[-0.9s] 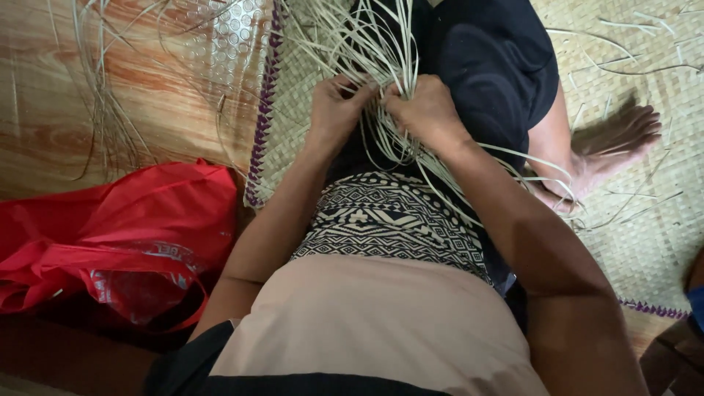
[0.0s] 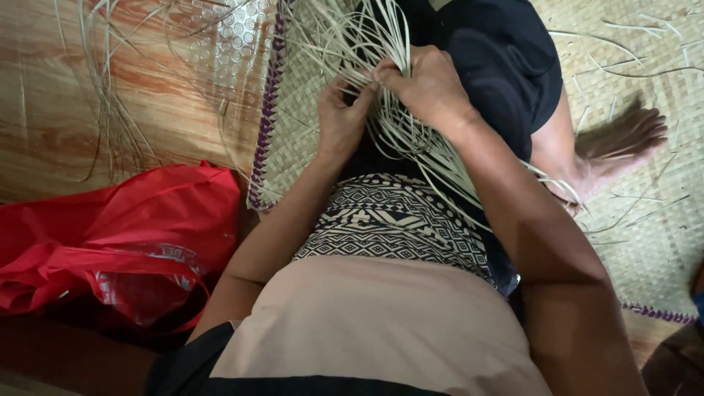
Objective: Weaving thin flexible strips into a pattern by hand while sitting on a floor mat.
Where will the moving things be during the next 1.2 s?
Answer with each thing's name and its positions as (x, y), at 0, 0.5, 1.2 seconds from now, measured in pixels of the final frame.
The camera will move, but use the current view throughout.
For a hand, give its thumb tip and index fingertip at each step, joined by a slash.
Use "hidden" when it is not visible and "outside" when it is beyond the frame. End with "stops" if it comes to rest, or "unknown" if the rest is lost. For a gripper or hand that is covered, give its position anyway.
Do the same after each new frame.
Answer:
left hand: (374, 89)/(374, 79) (377, 92)/(377, 84) (377, 95)/(377, 98)
right hand: (387, 75)/(383, 75) (381, 77)/(380, 73) (382, 111)/(387, 99)

